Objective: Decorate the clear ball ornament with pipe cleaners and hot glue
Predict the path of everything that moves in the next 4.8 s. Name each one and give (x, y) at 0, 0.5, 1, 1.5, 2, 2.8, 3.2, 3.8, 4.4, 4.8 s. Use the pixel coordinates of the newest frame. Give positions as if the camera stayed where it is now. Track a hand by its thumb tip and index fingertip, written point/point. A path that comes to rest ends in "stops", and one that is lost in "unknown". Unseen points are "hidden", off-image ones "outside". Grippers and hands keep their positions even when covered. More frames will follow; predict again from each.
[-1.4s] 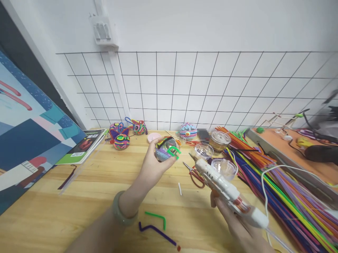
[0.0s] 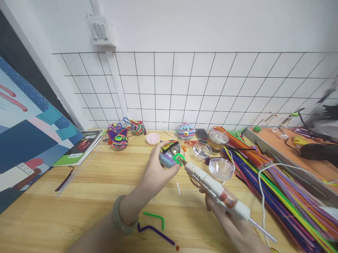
clear ball ornament with pipe cleaners: (171, 154) (169, 153) (146, 137) (140, 137) (143, 137) (173, 153) (176, 154) stops
white hot glue gun: (215, 189) (218, 189) (192, 184) (178, 193) (183, 197) stops
purple pipe cleaner: (156, 231) (156, 231) (156, 231) (156, 231) (143, 220) (183, 162) (185, 162) (184, 164) stops
left hand: (179, 164)/(170, 143) (179, 162)/(169, 142) (157, 142)/(141, 127) (151, 141)/(133, 126) (153, 142)/(136, 127) (184, 163)/(170, 141) (185, 165)/(172, 141) (181, 162)/(173, 143) (181, 160)/(172, 143) (180, 160)/(170, 145)
right hand: (209, 197)/(209, 201) (210, 200)/(210, 203) (196, 195)/(189, 188) (178, 208)/(171, 202) (149, 215)/(151, 223) (191, 166)/(191, 173) (190, 163)/(192, 173) (188, 165)/(192, 176) (187, 165)/(189, 175) (187, 165)/(189, 175)

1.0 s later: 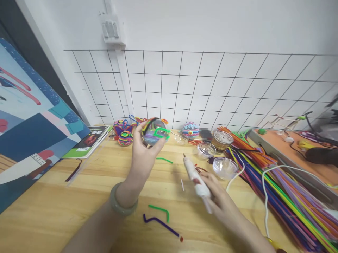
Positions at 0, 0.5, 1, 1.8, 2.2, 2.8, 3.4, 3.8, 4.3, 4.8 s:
clear ball ornament with pipe cleaners: (155, 132) (150, 131) (153, 132) (181, 149) (184, 149) stops
white hot glue gun: (196, 180) (182, 188) (187, 192) stops
purple pipe cleaner: (161, 223) (161, 223) (148, 211) (191, 157) (193, 158) (192, 159) (191, 160) (191, 160) (196, 162) (197, 161)
left hand: (166, 138)/(150, 123) (161, 136)/(144, 121) (163, 137)/(147, 122) (192, 158)/(178, 137) (193, 160)/(180, 137) (189, 157)/(181, 139) (189, 155)/(180, 139) (188, 155)/(178, 140) stops
right hand: (201, 190)/(193, 183) (182, 202)/(175, 195) (154, 207)/(156, 215) (198, 161)/(198, 167) (198, 158)/(199, 168) (196, 160)/(200, 171) (195, 160)/(197, 170) (194, 160)/(196, 170) (193, 163)/(196, 165) (197, 162)/(199, 167)

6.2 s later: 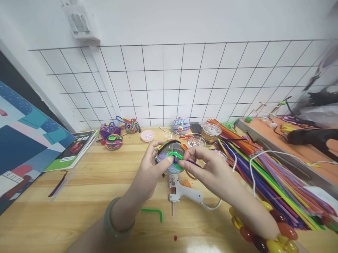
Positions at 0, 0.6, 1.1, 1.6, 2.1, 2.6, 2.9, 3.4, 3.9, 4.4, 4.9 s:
purple pipe cleaner: (189, 162) (191, 163) (191, 163) (191, 163) (194, 166) (196, 171) (197, 173) (195, 168) (192, 164) stops
left hand: (174, 155)/(166, 143) (175, 156)/(168, 144) (176, 156)/(168, 144) (175, 156)/(168, 145) (176, 161)/(167, 143) (175, 168)/(155, 137) (175, 169)/(151, 137) (175, 162)/(153, 132) (177, 157)/(162, 140) (178, 157)/(163, 141) (178, 157)/(165, 142)
right hand: (180, 160)/(185, 165) (181, 162)/(186, 168) (182, 162)/(187, 167) (181, 162)/(187, 168) (183, 166)/(191, 171) (184, 172)/(192, 176) (184, 174)/(193, 179) (184, 168)/(190, 173) (183, 163)/(188, 167) stops

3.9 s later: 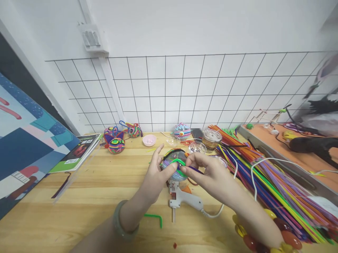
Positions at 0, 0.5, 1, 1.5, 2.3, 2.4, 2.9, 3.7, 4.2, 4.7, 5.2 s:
clear ball ornament with pipe cleaners: (175, 164) (175, 165) (176, 165) (175, 166) (177, 166) (177, 166) (176, 164) (174, 161) (172, 159) (170, 158) (167, 156)
purple pipe cleaner: (191, 169) (191, 169) (192, 168) (191, 168) (193, 169) (193, 169) (193, 168) (192, 167) (183, 165) (181, 166) (179, 164)
left hand: (177, 161)/(163, 145) (178, 161)/(164, 146) (178, 161)/(166, 147) (178, 162)/(167, 148) (179, 163)/(170, 148) (180, 164)/(170, 148) (181, 163)/(169, 146) (177, 160)/(164, 143) (175, 161)/(161, 141) (176, 162)/(160, 144) (171, 157)/(156, 143)
right hand: (183, 167)/(188, 172) (183, 167)/(188, 172) (183, 167)/(189, 172) (183, 168)/(188, 172) (184, 168)/(189, 172) (184, 168)/(189, 172) (183, 167)/(188, 172) (186, 166)/(186, 169) (186, 166)/(185, 168) (185, 168)/(184, 171) (180, 168)/(178, 165)

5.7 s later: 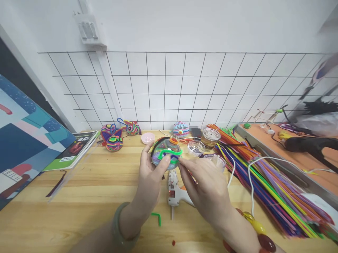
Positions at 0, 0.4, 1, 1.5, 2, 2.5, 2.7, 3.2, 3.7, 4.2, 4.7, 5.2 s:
clear ball ornament with pipe cleaners: (166, 153) (167, 153) (172, 157) (172, 158) stops
purple pipe cleaner: (176, 158) (176, 158) (176, 158) (175, 158) (176, 158) (175, 161) (175, 161) (185, 189) (190, 192) (183, 181) (182, 184) (171, 179)
left hand: (168, 154)/(156, 141) (169, 154)/(158, 141) (170, 153)/(165, 143) (169, 152)/(166, 144) (170, 152)/(169, 146) (170, 152)/(169, 148) (171, 153)/(167, 149) (171, 153)/(167, 149) (176, 155)/(169, 149) (173, 154)/(167, 149) (174, 155)/(169, 149) (168, 152)/(171, 148)

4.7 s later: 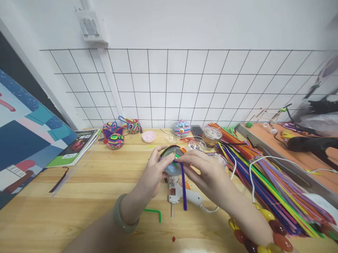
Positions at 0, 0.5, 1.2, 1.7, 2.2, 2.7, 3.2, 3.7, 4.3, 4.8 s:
clear ball ornament with pipe cleaners: (173, 160) (173, 159) (159, 145) (156, 143) (156, 142) (170, 152) (169, 154) stops
white hot glue gun: (178, 192) (178, 192) (177, 189) (176, 189) (206, 182) (208, 180) (211, 178) (213, 178) stops
purple pipe cleaner: (183, 181) (172, 176) (137, 165) (135, 166) (142, 157) (168, 171) (178, 177) stops
left hand: (175, 153)/(170, 147) (169, 150)/(172, 146) (146, 138)/(158, 132) (141, 136)/(154, 130) (146, 137)/(155, 132) (163, 146)/(167, 143) (167, 149)/(163, 142) stops
right hand: (184, 165)/(175, 163) (187, 162)/(182, 156) (190, 196)/(180, 187) (190, 197)/(178, 183) (201, 196)/(199, 199) (203, 195)/(203, 208) (203, 195)/(203, 205) (205, 196)/(203, 202) (206, 196)/(201, 196) (206, 195)/(202, 199)

